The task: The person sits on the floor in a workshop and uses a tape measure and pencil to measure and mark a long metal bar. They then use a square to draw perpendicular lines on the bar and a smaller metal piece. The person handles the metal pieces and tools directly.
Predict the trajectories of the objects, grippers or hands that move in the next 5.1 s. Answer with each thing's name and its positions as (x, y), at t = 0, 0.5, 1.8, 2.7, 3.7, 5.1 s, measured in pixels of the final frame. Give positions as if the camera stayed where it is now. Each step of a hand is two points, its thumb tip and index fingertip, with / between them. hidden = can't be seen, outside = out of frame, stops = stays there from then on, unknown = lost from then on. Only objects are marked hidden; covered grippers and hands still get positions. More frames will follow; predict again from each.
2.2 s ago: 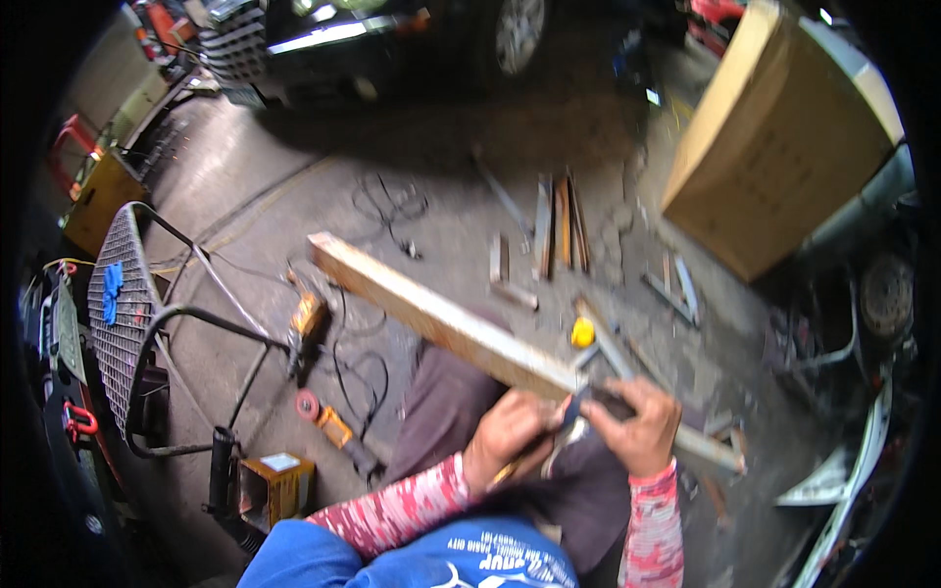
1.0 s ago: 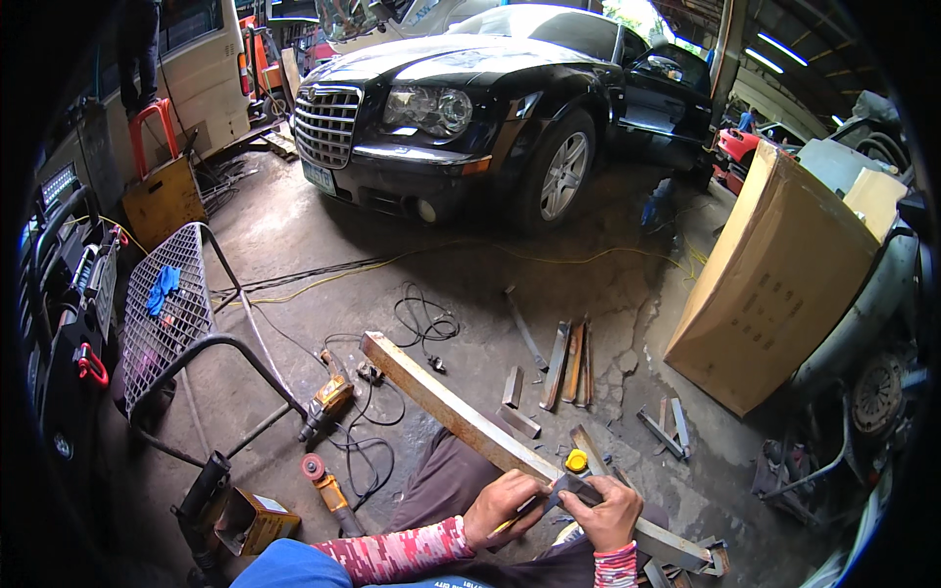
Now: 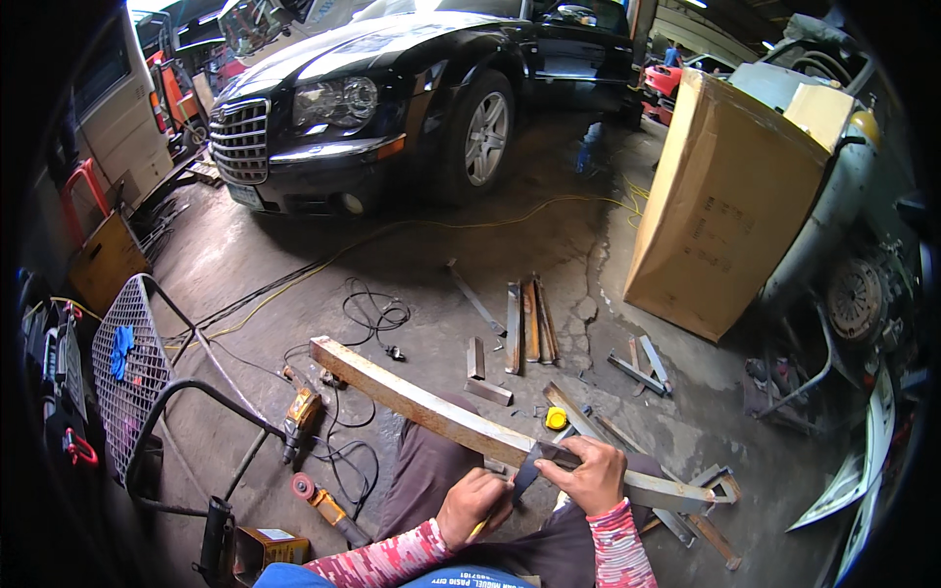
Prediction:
dark metal try square: (537, 459) (539, 456) (536, 458) (531, 463) (626, 476) (539, 453)
yellow pencil: (482, 523) (485, 504) (490, 493) (467, 470) (469, 440) (468, 447)
left hand: (511, 503)/(513, 487) (513, 486)/(514, 468) (505, 484)/(510, 465) (492, 460)/(495, 443) (483, 435)/(491, 419) (485, 444)/(485, 415)
right hand: (540, 464)/(562, 450) (541, 462)/(564, 448) (542, 460)/(563, 446) (539, 464)/(560, 451) (641, 486)/(653, 470) (537, 498)/(543, 462)

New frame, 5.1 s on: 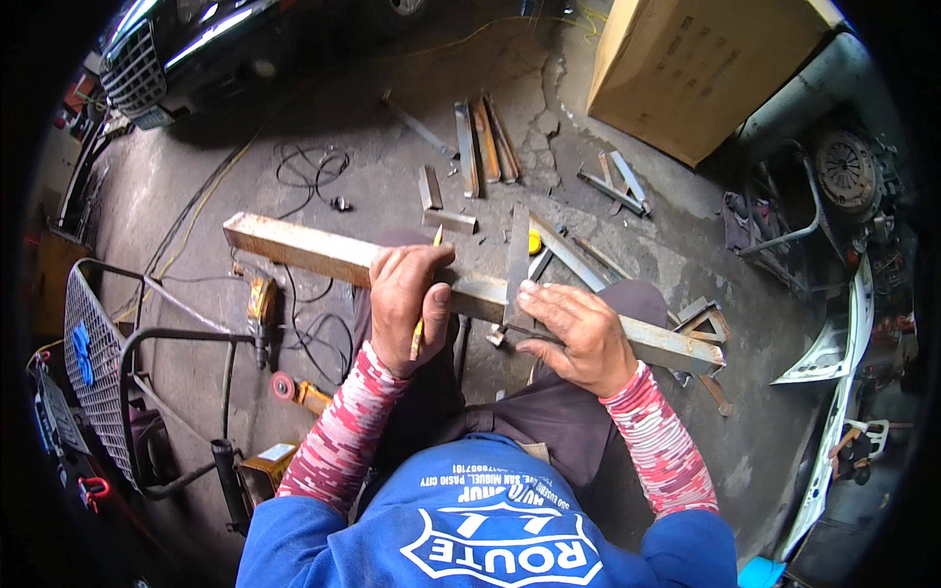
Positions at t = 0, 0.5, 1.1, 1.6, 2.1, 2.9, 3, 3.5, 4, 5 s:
long rusty square metal bar: (475, 294) (460, 287) (458, 287) (482, 293) (473, 288) (476, 290) (477, 290) (463, 286) (423, 277) (497, 301)
dark metal try square: (519, 287) (522, 291) (524, 291) (522, 292) (524, 316) (523, 313) (525, 315) (520, 309) (526, 316) (582, 333)
yellow pencil: (426, 294) (416, 297) (415, 299) (461, 215) (535, 219) (523, 217) (526, 227) (515, 234) (525, 241) (416, 358)
left hand: (447, 287)/(441, 247) (433, 287)/(430, 246) (436, 284)/(432, 250) (481, 254)/(476, 250) (525, 263)/(506, 264) (524, 260)/(508, 258) (522, 273)/(510, 268) (514, 265)/(499, 262) (524, 274)/(505, 269) (475, 353)/(472, 291)
right hand: (526, 346)/(527, 299) (535, 340)/(531, 298) (536, 338)/(530, 295) (538, 336)/(527, 292) (533, 335)/(526, 294) (532, 336)/(528, 293) (532, 337)/(529, 293) (532, 338)/(532, 295) (536, 337)/(529, 296) (589, 357)/(584, 326)

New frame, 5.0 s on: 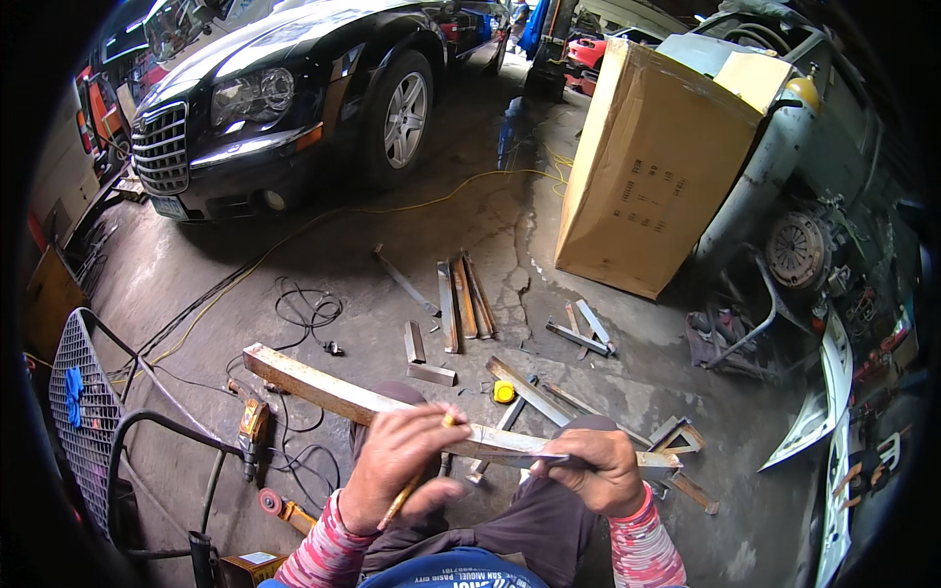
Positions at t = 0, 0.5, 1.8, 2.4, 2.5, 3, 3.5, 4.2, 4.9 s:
long rusty square metal bar: (473, 440) (457, 435) (653, 229) (509, 419) (507, 424) (492, 432) (455, 430) (474, 431) (424, 433)
dark metal try square: (537, 457) (371, 384) (319, 455) (249, 413) (251, 414) (342, 407) (360, 415) (338, 413) (343, 409)
yellow pencil: (415, 476) (311, 465) (278, 378) (261, 479) (263, 474) (307, 476) (324, 470) (308, 472) (321, 455)
left hand: (458, 474)/(456, 431) (361, 437)/(371, 431) (259, 383)/(274, 379) (263, 435)/(288, 434) (265, 437)/(289, 434) (334, 442)/(341, 444) (345, 443)/(353, 450) (326, 440)/(339, 447) (336, 427)/(348, 434)
right hand: (544, 474)/(538, 452) (477, 461)/(489, 409) (817, 148)/(789, 148) (569, 423)/(551, 417) (562, 424)/(545, 418) (546, 425)/(529, 423) (508, 475)/(518, 462) (512, 459)/(505, 417) (355, 404)/(348, 387)

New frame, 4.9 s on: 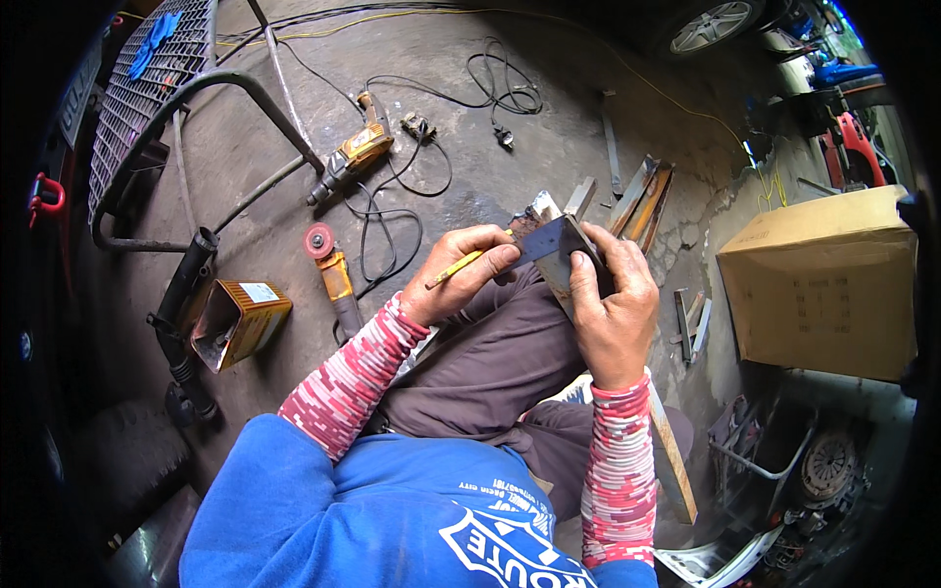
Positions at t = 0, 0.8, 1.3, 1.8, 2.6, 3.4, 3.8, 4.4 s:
long rusty square metal bar: (625, 353) (614, 334) (612, 334) (613, 330) (614, 332) (617, 332) (633, 355) (608, 402)
dark metal try square: (547, 241) (541, 235) (540, 238) (545, 238) (550, 236) (543, 231) (534, 235) (523, 195)
yellow pencil: (463, 262) (467, 252) (462, 260) (469, 262) (479, 246) (473, 237) (417, 256) (394, 192)
left hand: (514, 249)/(514, 262) (511, 241)/(514, 241) (489, 246)/(494, 221) (500, 248)/(512, 232) (510, 240)/(519, 226) (504, 237)/(513, 221) (447, 243)/(451, 237) (408, 174)/(430, 160)
right hand: (581, 256)/(588, 230) (558, 244)/(579, 218) (558, 243)/(583, 219) (558, 246)/(584, 222) (560, 244)/(589, 223) (559, 238)/(586, 219) (557, 239)/(580, 226) (518, 210)/(548, 204)

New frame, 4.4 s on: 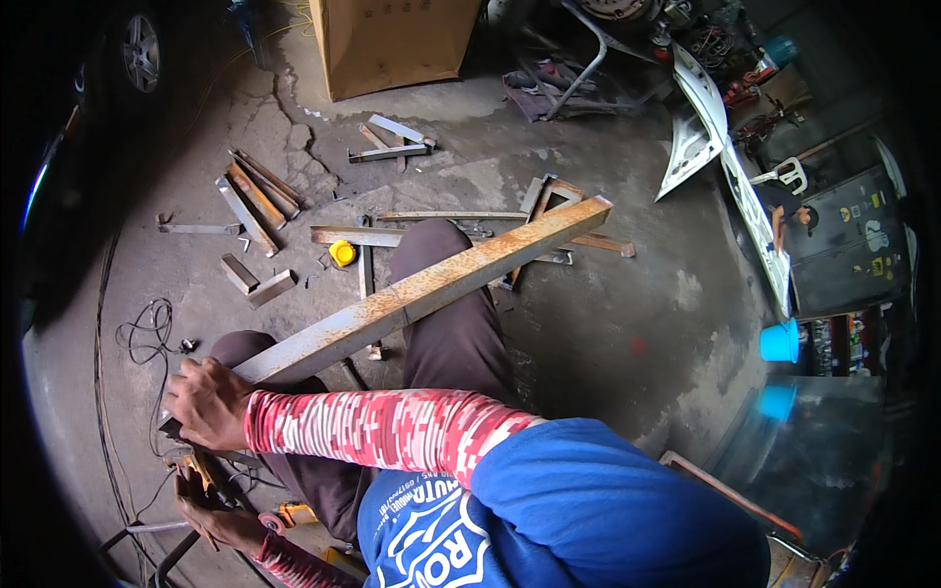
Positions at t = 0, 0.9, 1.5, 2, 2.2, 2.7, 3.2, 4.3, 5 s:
long rusty square metal bar: (400, 304) (331, 351) (319, 355) (280, 396) (275, 400) (260, 402) (259, 411) (262, 409) (254, 420)
dark metal try square: (176, 432) (222, 466) (198, 462) (209, 454) (204, 453) (217, 455) (224, 461) (238, 436) (231, 448)
yellow pencil: (198, 507) (205, 494) (174, 474) (186, 476) (187, 477) (221, 510) (224, 511) (215, 454) (220, 455)
left hand: (183, 502)/(178, 474) (182, 470)/(200, 455) (165, 439)/(183, 438) (173, 450)/(192, 440) (171, 449)/(190, 437) (211, 490)/(222, 472) (217, 500)/(222, 480) (209, 432)/(196, 427) (213, 433)/(202, 425)
right hand: (188, 435)/(182, 408) (194, 432)/(199, 396) (177, 429)/(190, 390) (186, 422)/(201, 406) (186, 421)/(203, 406) (184, 399)/(200, 393) (181, 395)/(195, 393) (190, 397)/(205, 395) (188, 413)/(201, 406)

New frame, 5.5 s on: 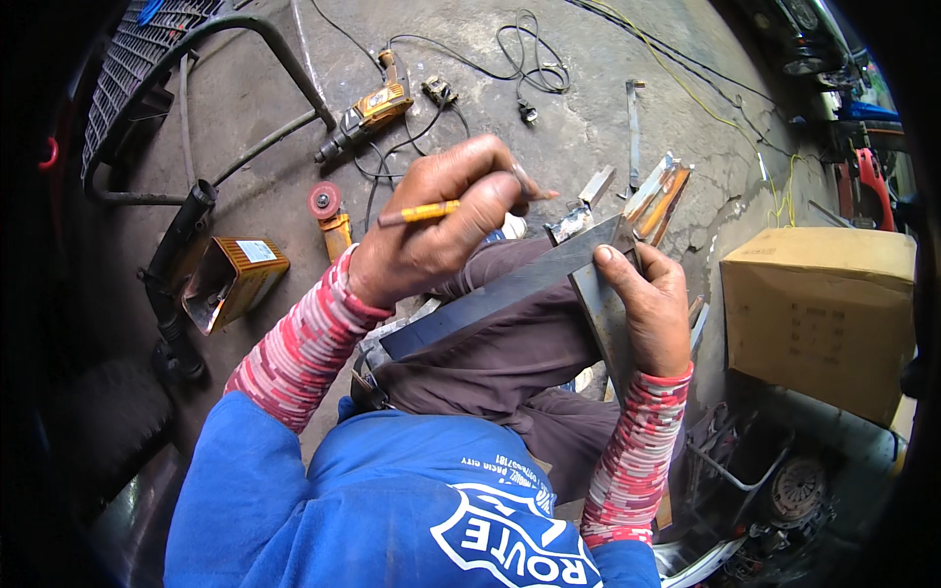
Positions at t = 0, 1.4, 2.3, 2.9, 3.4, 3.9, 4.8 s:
long rusty square metal bar: (617, 367) (612, 365) (601, 355) (605, 375) (609, 387) (636, 425) (623, 374)
dark metal try square: (537, 276) (580, 242) (531, 249) (526, 259) (528, 258) (512, 257) (560, 219)
yellow pencil: (448, 209) (515, 245) (467, 247) (408, 290) (443, 243) (424, 240) (474, 247)
left hand: (503, 189)/(519, 194) (570, 244)/(556, 228) (532, 251)/(515, 232) (453, 283)/(440, 271) (499, 241)/(501, 227) (487, 236)/(478, 235) (533, 242)/(518, 244)
right hand: (601, 247)/(597, 265) (586, 248)/(602, 279) (559, 242)/(583, 262) (567, 248)/(589, 272) (568, 251)/(592, 278) (553, 252)/(577, 265) (587, 388)/(643, 355)

